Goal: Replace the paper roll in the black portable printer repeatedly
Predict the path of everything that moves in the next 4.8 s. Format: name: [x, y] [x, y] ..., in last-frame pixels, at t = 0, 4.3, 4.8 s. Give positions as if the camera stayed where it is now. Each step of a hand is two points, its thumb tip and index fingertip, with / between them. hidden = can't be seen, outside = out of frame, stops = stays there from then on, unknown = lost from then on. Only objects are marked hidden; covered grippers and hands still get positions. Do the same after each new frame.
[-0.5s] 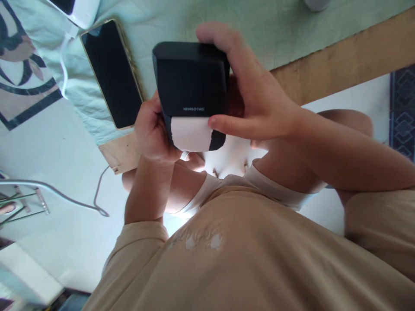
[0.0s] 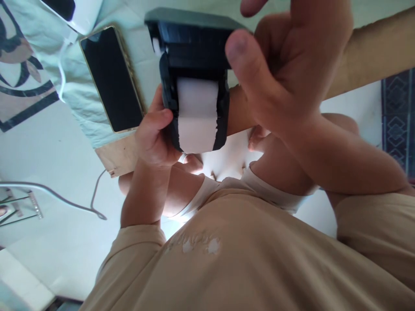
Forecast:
black portable printer: [195, 95] [200, 81] [203, 85]
white paper roll: [197, 99] [268, 34] [268, 34]
left hand: [167, 105]/[174, 83] [177, 86]/[181, 69] [182, 94]/[184, 73]

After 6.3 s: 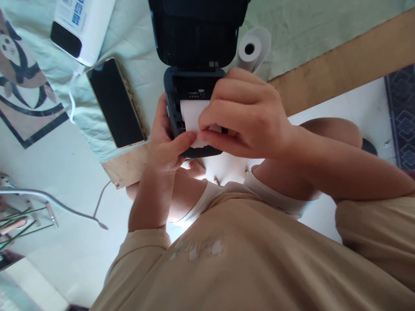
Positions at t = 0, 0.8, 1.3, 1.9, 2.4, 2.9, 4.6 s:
black portable printer: [196, 102] [196, 102] [196, 100] [193, 104] [193, 105] [196, 111] [193, 108]
white paper roll: [196, 115] [201, 120] [203, 121] [203, 139] [205, 142] [203, 150] [201, 143]
left hand: [197, 130]/[179, 97] [199, 128]/[178, 92] [198, 129]/[179, 97] [201, 134]/[177, 98] [191, 140]/[174, 89] [183, 123]/[182, 98] unknown
right hand: [203, 132]/[199, 126] [207, 114]/[208, 106] [226, 80]/[204, 76] [212, 124]/[204, 110] [211, 111]/[189, 93] [220, 120]/[182, 80] [207, 125]/[179, 72]

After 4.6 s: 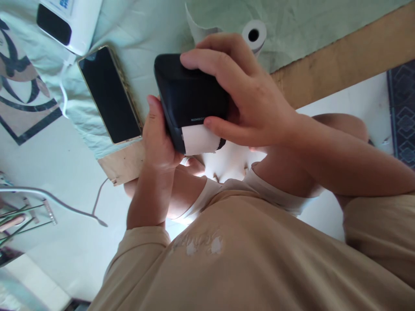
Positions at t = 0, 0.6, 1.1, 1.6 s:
white paper roll: [200, 138] [200, 139] [198, 140] [197, 102]
right hand: [207, 119]/[177, 60] [203, 122]/[173, 59] [199, 122]/[177, 57] outside/[221, 30]

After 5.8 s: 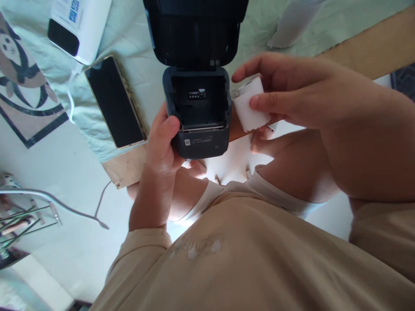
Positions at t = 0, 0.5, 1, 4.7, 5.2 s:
white paper roll: hidden hidden [252, 96] [255, 93] [261, 91]

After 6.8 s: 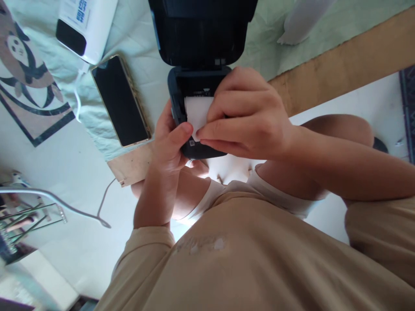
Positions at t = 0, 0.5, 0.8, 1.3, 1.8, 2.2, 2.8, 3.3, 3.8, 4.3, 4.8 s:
white paper roll: [201, 114] [205, 116] [206, 117] [207, 118] [209, 120] [209, 138] [210, 141] [209, 142] [208, 143] [205, 145] [205, 108]
left hand: [180, 118]/[185, 108] [206, 132]/[189, 101] [195, 125]/[186, 104] [200, 130]/[187, 97] [202, 140]/[185, 100] [204, 135]/[185, 100] [174, 120]/[185, 99] [177, 116]/[185, 91] [159, 94]/[188, 92] [164, 96]/[184, 98] [178, 114]/[187, 97]
right hand: [210, 144]/[202, 134] [208, 135]/[205, 108] [199, 135]/[198, 106] [207, 132]/[204, 95] [243, 57]/outside [226, 121]/[206, 101] [216, 117]/[198, 61] [214, 119]/[197, 62] [219, 123]/[194, 64] [217, 137]/[190, 64] [237, 54]/[222, 19]

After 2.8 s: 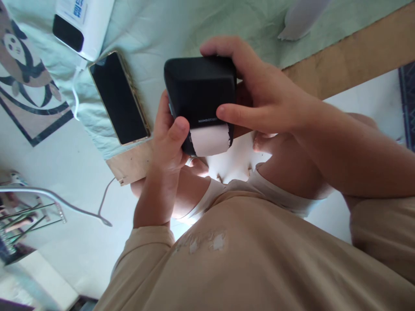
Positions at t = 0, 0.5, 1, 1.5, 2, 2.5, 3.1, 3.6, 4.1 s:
black portable printer: [200, 102] [200, 103] [199, 103] [201, 104] [201, 95] [200, 97] [210, 102] [205, 99] [206, 100]
white paper roll: [209, 138] [209, 139] [208, 139] [205, 141] [204, 104] [205, 100] [216, 108] [255, 78] [320, 28]
left hand: [173, 116]/[184, 96] [177, 112]/[184, 87] [158, 89]/[187, 88] [163, 92]/[184, 95] [177, 110]/[186, 93] [174, 106]/[190, 91] [185, 113]/[193, 101] [183, 107]/[192, 95] [185, 107]/[192, 92]
right hand: [216, 113]/[198, 55] [214, 115]/[196, 57] [219, 118]/[193, 58] [217, 133]/[189, 58] [238, 43]/[222, 10] [211, 91]/[209, 85] [220, 111]/[211, 95] unknown

